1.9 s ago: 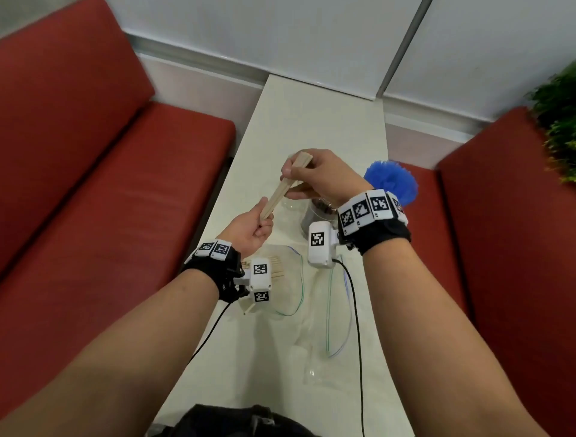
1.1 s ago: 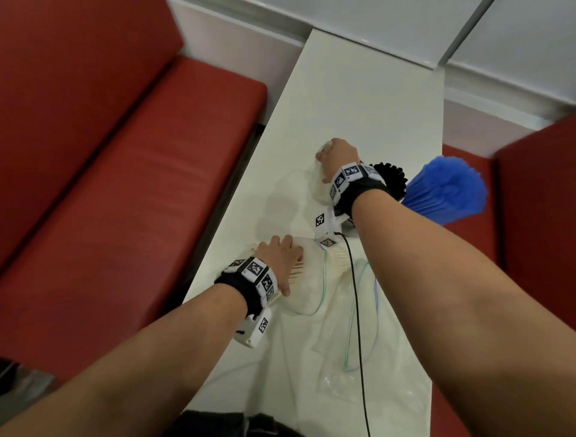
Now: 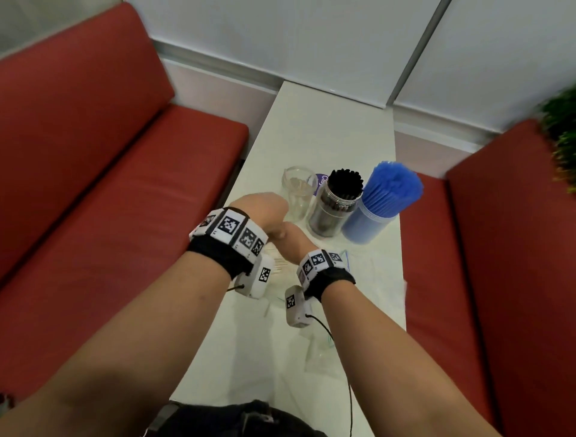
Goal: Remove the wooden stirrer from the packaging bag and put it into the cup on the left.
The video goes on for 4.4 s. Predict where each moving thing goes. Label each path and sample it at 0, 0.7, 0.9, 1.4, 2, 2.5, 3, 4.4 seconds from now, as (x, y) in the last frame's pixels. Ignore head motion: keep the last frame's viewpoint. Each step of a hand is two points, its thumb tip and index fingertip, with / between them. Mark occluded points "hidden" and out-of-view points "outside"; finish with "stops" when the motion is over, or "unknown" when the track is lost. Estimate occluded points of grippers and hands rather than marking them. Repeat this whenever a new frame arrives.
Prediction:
bunch of wooden stirrers: hidden (308, 181) (301, 187) (328, 136) (300, 184) hidden hidden hidden
bunch of wooden stirrers: hidden hidden hidden hidden hidden hidden (278, 251) (320, 186)
left hand: (280, 233)/(266, 230) (292, 193)/(303, 210) (288, 199)/(282, 218) (270, 219)/(270, 229) (273, 276)/(281, 248) (266, 251)/(270, 253) (268, 237)/(270, 239) (286, 222)/(307, 233)
right hand: (270, 233)/(267, 244) (286, 157)/(296, 177) (286, 186)/(291, 193) (325, 132)/(325, 134) (299, 176)/(303, 180) (313, 161)/(309, 156) (282, 259)/(277, 243) (322, 174)/(317, 183)

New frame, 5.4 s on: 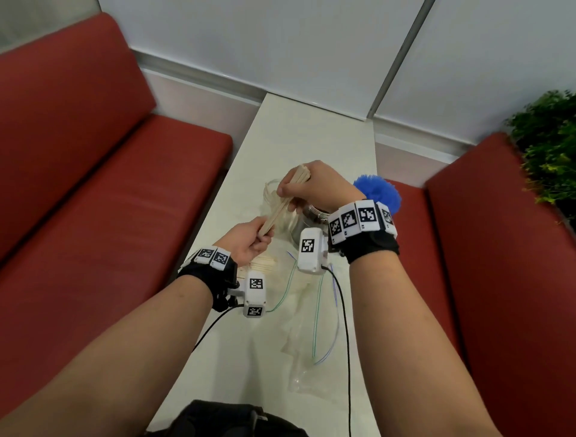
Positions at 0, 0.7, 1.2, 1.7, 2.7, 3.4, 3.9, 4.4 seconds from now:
bunch of wooden stirrers: (283, 202) (287, 188) hidden hidden hidden hidden hidden hidden
bunch of wooden stirrers: hidden hidden hidden hidden (309, 184) (305, 200) (307, 204) (298, 229)
left hand: (265, 220)/(271, 229) (253, 263)/(257, 258) (253, 260)/(258, 254) (254, 252)/(253, 252) (292, 217)/(307, 226) (303, 226)/(303, 237) (304, 227)/(299, 240) (284, 240)/(286, 247)
right hand: (284, 192)/(284, 194) (289, 178)/(289, 179) (292, 189)/(280, 188) (261, 261)/(266, 261) (299, 175)/(298, 181) (294, 181)/(298, 191) (289, 168)/(310, 187) (295, 209)/(298, 220)

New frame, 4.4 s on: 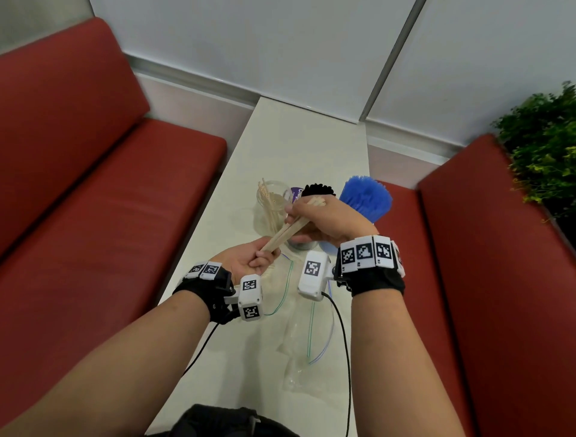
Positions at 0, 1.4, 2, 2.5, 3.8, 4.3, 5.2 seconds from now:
bunch of wooden stirrers: hidden hidden hidden (290, 202) (296, 182) (286, 185) hidden
left hand: (276, 240)/(279, 247) (249, 257)/(253, 260) (256, 245)/(256, 246) (260, 203)/(266, 210) (263, 224)/(269, 234) (255, 244)/(257, 248) (251, 263)/(254, 263)
right hand: (287, 209)/(290, 220) (282, 190)/(287, 177) (258, 259)/(260, 253) (279, 198)/(274, 209) (300, 170)/(298, 172) (288, 174)/(286, 176) (271, 243)/(259, 244)

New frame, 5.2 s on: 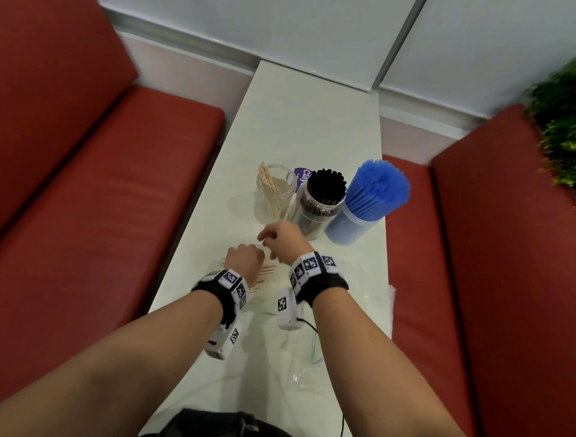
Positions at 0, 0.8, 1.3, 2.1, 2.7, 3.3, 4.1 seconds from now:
bunch of wooden stirrers: hidden (278, 222) (310, 206) (276, 227) (307, 145) (271, 184) hidden
single wooden stirrer: hidden hidden (216, 232) (216, 232) (216, 232) (216, 232) (244, 223)
left hand: (252, 259)/(255, 258) (268, 165)/(268, 184) (276, 226)/(292, 243) (268, 233)/(270, 248) (245, 261)/(238, 275) (230, 250)/(236, 253) (233, 224)/(238, 219)
right hand: (273, 239)/(260, 239) (272, 225)/(273, 241) (301, 200)/(297, 219) (265, 216)/(268, 233) (309, 131)/(305, 143) (275, 170)/(275, 168) (234, 295)/(243, 278)

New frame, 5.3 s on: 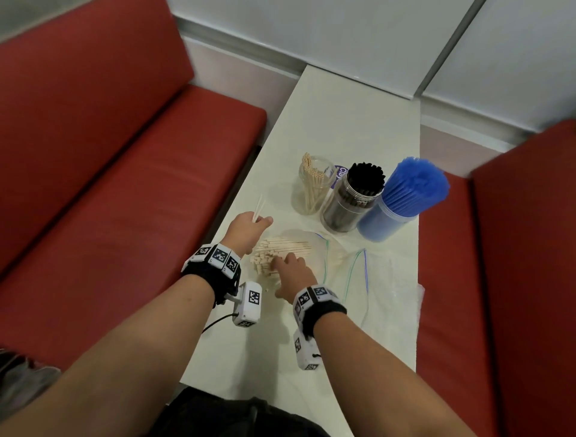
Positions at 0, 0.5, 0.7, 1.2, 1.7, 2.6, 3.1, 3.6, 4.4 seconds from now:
single wooden stirrer: (255, 219) (250, 228) (253, 229) (261, 212) (271, 233) hidden hidden hidden hidden
bunch of wooden stirrers: hidden hidden hidden (276, 260) (286, 257) (336, 183) (343, 169) (372, 179) (344, 181)
left hand: (271, 218)/(261, 227) (263, 225)/(264, 235) (265, 225)/(266, 236) (272, 204)/(276, 219) (284, 216)/(290, 230) (361, 178)/(357, 200) (387, 166)/(345, 185) (379, 220)/(337, 224) (325, 200)/(333, 204)
right hand: (280, 289)/(277, 266) (283, 276)/(277, 269) (282, 277)/(276, 273) (283, 264)/(279, 262) (289, 255)/(289, 249) (366, 156)/(355, 161) (343, 186)/(316, 187) (365, 137)/(345, 159) (335, 135)/(349, 173)

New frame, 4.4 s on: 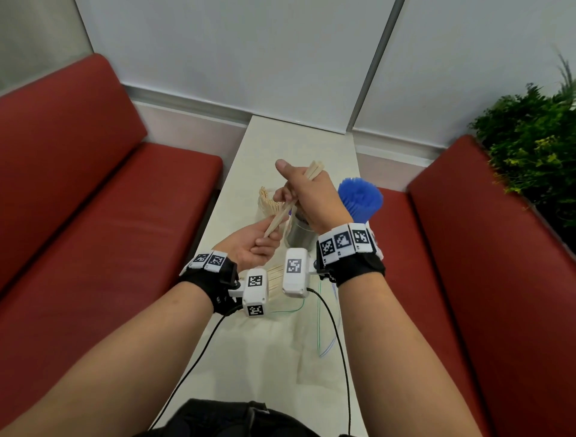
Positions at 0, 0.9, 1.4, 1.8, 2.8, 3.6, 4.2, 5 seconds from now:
bunch of wooden stirrers: (292, 200) (282, 191) hidden hidden hidden hidden hidden hidden
bunch of wooden stirrers: hidden hidden hidden hidden (319, 166) (293, 206) (296, 147) hidden
left hand: (281, 220)/(289, 222) (266, 303)/(259, 278) (261, 274)/(260, 274) (262, 267)/(262, 269) (283, 205)/(299, 216) (284, 224)/(288, 227) (266, 246)/(266, 250) (265, 270)/(266, 271)
right hand: (278, 165)/(293, 192) (286, 183)/(285, 191) (278, 196)/(283, 187) (283, 236)/(272, 233) (301, 138)/(312, 167) (281, 181)/(283, 197) (296, 140)/(296, 145) (281, 180)/(287, 178)

